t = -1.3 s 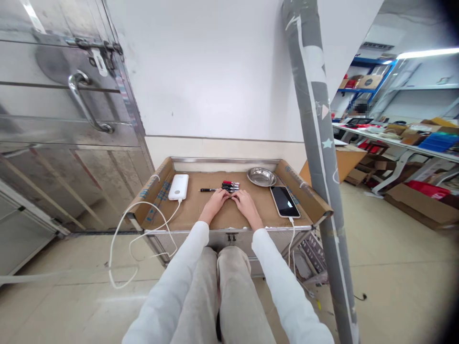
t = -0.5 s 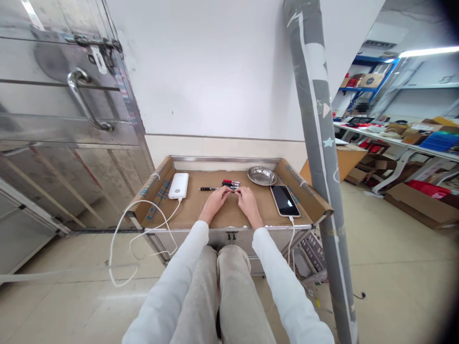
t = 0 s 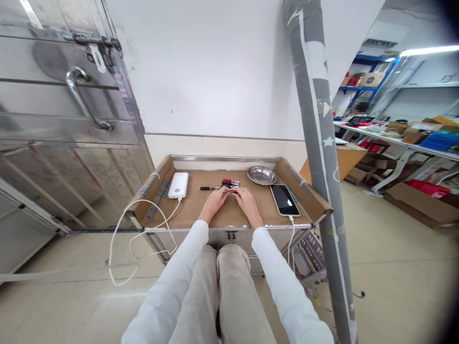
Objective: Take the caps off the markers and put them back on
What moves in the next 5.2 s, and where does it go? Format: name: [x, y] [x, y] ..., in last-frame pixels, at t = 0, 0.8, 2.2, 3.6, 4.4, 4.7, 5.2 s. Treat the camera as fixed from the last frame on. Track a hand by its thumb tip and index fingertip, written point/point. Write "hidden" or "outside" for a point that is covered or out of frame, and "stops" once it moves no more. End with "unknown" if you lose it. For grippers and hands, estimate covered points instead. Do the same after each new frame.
black marker: [232, 190] [231, 190] [211, 188] [208, 191] stops
left hand: [229, 194]/[231, 191] [228, 193]/[231, 191] [217, 188]/[217, 187] [227, 191]/[228, 192] [228, 192]/[232, 187] [233, 196]/[235, 189] [230, 192]/[231, 191]

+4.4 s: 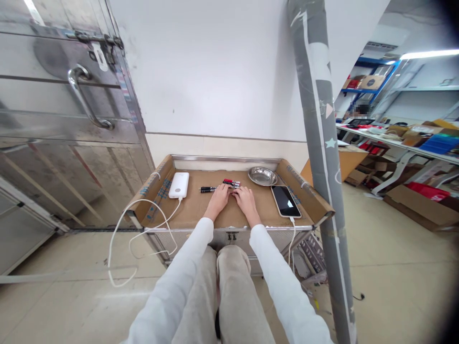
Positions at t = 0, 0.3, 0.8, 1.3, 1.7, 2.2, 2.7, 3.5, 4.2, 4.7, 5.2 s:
black marker: [232, 188] [234, 192] [232, 191] [210, 194] [209, 193] [208, 196] [208, 196] [208, 196] [208, 196] [208, 196] [208, 191]
black marker: [232, 184] [232, 184] [232, 184] [232, 184] [232, 184] [232, 184] [232, 184] [235, 186] [233, 188] [220, 191] [207, 194]
left hand: [229, 192]/[233, 187] [234, 196]/[235, 190] [231, 192]/[231, 191] [212, 194]/[214, 192] [215, 195]/[218, 191] [223, 192]/[225, 188] [226, 191]/[229, 190] [228, 191]/[234, 182] [232, 192]/[231, 190] [223, 193]/[223, 192] [212, 195]/[213, 192]
right hand: [235, 193]/[233, 193] [241, 190]/[239, 189] [238, 192]/[234, 187] [234, 194]/[229, 187] [231, 192]/[228, 187] [234, 191]/[231, 187] [236, 191]/[235, 190] [239, 189]/[238, 188] [241, 189]/[239, 187] [234, 194]/[230, 182] [236, 193]/[233, 187]

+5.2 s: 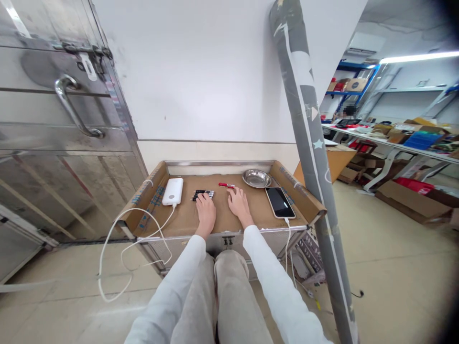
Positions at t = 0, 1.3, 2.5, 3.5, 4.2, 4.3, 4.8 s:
red marker: [227, 185] [227, 186] [226, 186] [231, 189] [225, 191] [224, 192] [208, 197]
left hand: [206, 201]/[208, 197] [230, 193]/[231, 191] [222, 192]/[226, 191] [233, 194]/[233, 189] [224, 196]/[225, 193] [226, 196]/[226, 193] [212, 201]/[212, 198]

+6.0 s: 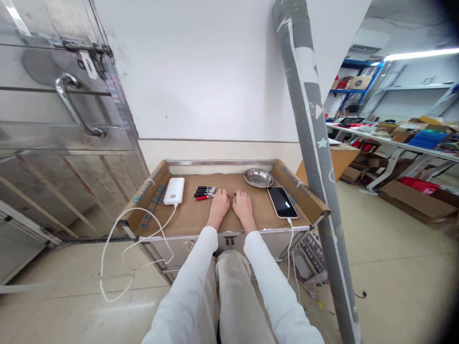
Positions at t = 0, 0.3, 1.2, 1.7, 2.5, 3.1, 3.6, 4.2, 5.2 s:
red marker: [204, 198] [204, 198] [217, 194] [225, 192] [226, 192] [227, 192] [229, 193] [228, 192] [226, 189]
left hand: [226, 197]/[228, 197] [227, 198]/[228, 198] [224, 195]/[225, 193] [225, 191]/[224, 189] [219, 189]/[221, 184] [220, 195]/[225, 192] [225, 196]/[229, 195] [221, 194]/[222, 194] [221, 195]/[222, 194]

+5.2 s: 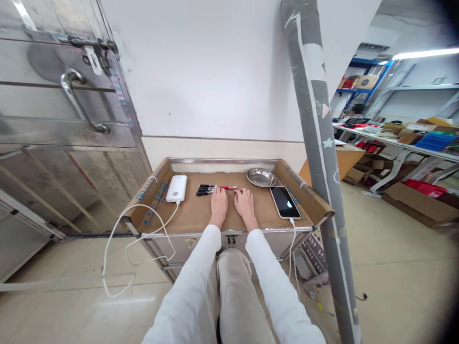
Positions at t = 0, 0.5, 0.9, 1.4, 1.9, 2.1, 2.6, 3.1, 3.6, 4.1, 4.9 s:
black marker: [205, 193] [205, 193] [209, 194] [230, 192] stops
left hand: [223, 194]/[224, 192] [214, 195]/[214, 189] [214, 195]/[214, 192] [232, 192]/[231, 190] [227, 188]/[226, 183] [222, 186]/[223, 181] [223, 188]/[224, 186] [224, 194]/[227, 193] [227, 194]/[229, 193] [225, 194]/[226, 194] [221, 194]/[224, 193]

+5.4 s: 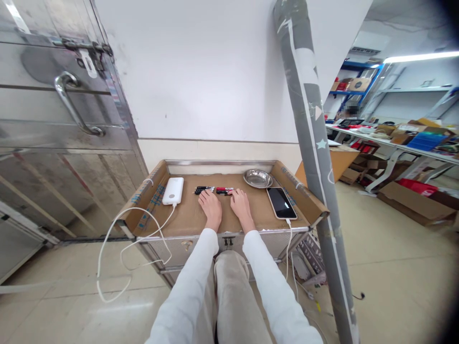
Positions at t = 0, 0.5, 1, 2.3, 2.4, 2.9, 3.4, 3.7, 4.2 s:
black marker: [203, 192] [206, 194] [228, 194] stops
left hand: [211, 197]/[211, 193] [209, 195]/[208, 192] [231, 194]/[231, 191] [221, 192]/[226, 191] [224, 195]/[227, 195] [220, 197]/[223, 195] [221, 196]/[223, 195] [212, 195]/[213, 189] [211, 195]/[208, 186]

